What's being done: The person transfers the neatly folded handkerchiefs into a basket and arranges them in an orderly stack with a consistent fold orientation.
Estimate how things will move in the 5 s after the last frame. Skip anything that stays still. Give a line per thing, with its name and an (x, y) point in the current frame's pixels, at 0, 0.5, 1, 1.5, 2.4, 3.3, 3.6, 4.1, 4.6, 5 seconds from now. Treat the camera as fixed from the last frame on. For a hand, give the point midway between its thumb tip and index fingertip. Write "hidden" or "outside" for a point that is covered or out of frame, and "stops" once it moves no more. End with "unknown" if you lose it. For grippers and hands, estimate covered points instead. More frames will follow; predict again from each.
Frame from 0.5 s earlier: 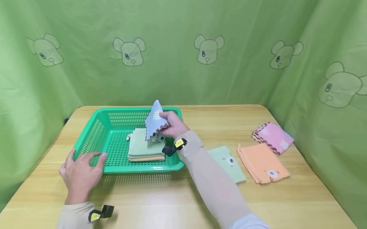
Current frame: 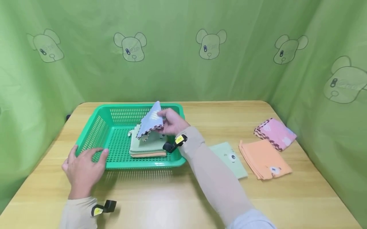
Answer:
blue handkerchief with checkered trim: (151, 122) (146, 125) (145, 125) (144, 125) (146, 133) (148, 134) stops
right hand: (164, 114) (160, 120) (160, 121) (159, 121) (160, 127) (170, 132) (172, 128) (175, 121) (176, 119) (178, 117)

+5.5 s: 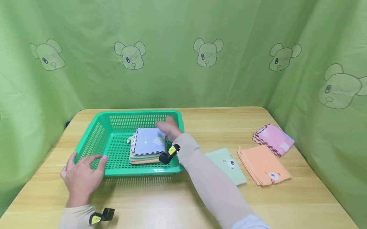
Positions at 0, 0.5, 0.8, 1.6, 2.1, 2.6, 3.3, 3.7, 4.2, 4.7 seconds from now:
pink handkerchief with checkered trim: (274, 139) (274, 139) (274, 139) (274, 139) (274, 139) (274, 139) (274, 139) (267, 136) stops
right hand: (172, 120) (171, 119) (175, 115) (214, 111) (238, 116) unknown

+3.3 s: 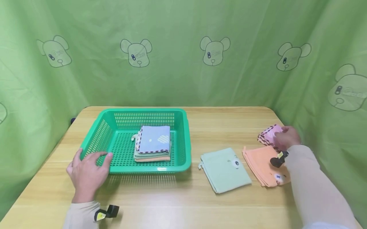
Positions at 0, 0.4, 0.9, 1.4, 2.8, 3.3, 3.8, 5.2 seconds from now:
pink handkerchief with checkered trim: (274, 136) (276, 138) (276, 138) (276, 139) (268, 133) (264, 130) (264, 128) (259, 121)
right hand: (286, 131) (293, 133) (291, 138) (291, 145) (284, 133) (279, 131) (277, 126) (271, 114)

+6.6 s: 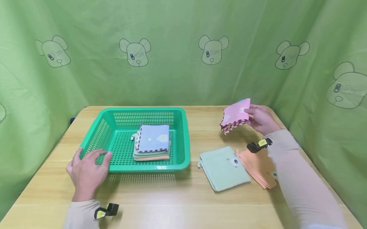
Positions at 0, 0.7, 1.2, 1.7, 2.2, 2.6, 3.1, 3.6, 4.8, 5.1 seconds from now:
pink handkerchief with checkered trim: (236, 114) (228, 113) (223, 111) (218, 110) (211, 109) (208, 107) (205, 104) (198, 103) (178, 110) (173, 113)
right hand: (251, 108) (243, 106) (238, 104) (233, 102) (228, 101) (225, 100) (222, 96) (216, 94) (195, 101) (190, 104)

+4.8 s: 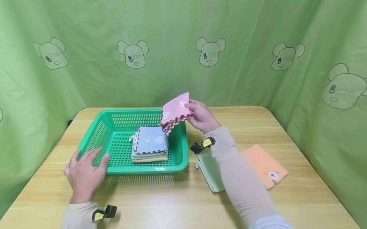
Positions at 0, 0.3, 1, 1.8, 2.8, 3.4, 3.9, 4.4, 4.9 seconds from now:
pink handkerchief with checkered trim: (175, 111) (171, 114) (165, 118) (156, 120) (148, 133) (149, 134) stops
right hand: (193, 102) (188, 106) (181, 110) (171, 112) (166, 130) (173, 134) (173, 133) (176, 120) (177, 116)

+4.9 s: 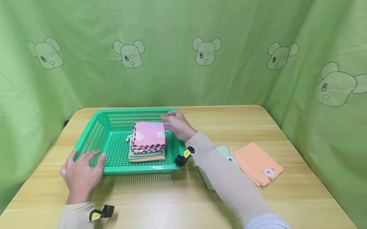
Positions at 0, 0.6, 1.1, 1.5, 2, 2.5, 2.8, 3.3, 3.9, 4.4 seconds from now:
light green bear handkerchief: (227, 158) (227, 158) (227, 158) (227, 158) (227, 158) (219, 165) (216, 155) (215, 140) (215, 138) (215, 134)
right hand: (174, 115) (192, 116) (206, 128) (218, 134) (228, 145) (229, 148) (229, 139) (235, 134) (232, 137) (232, 129)

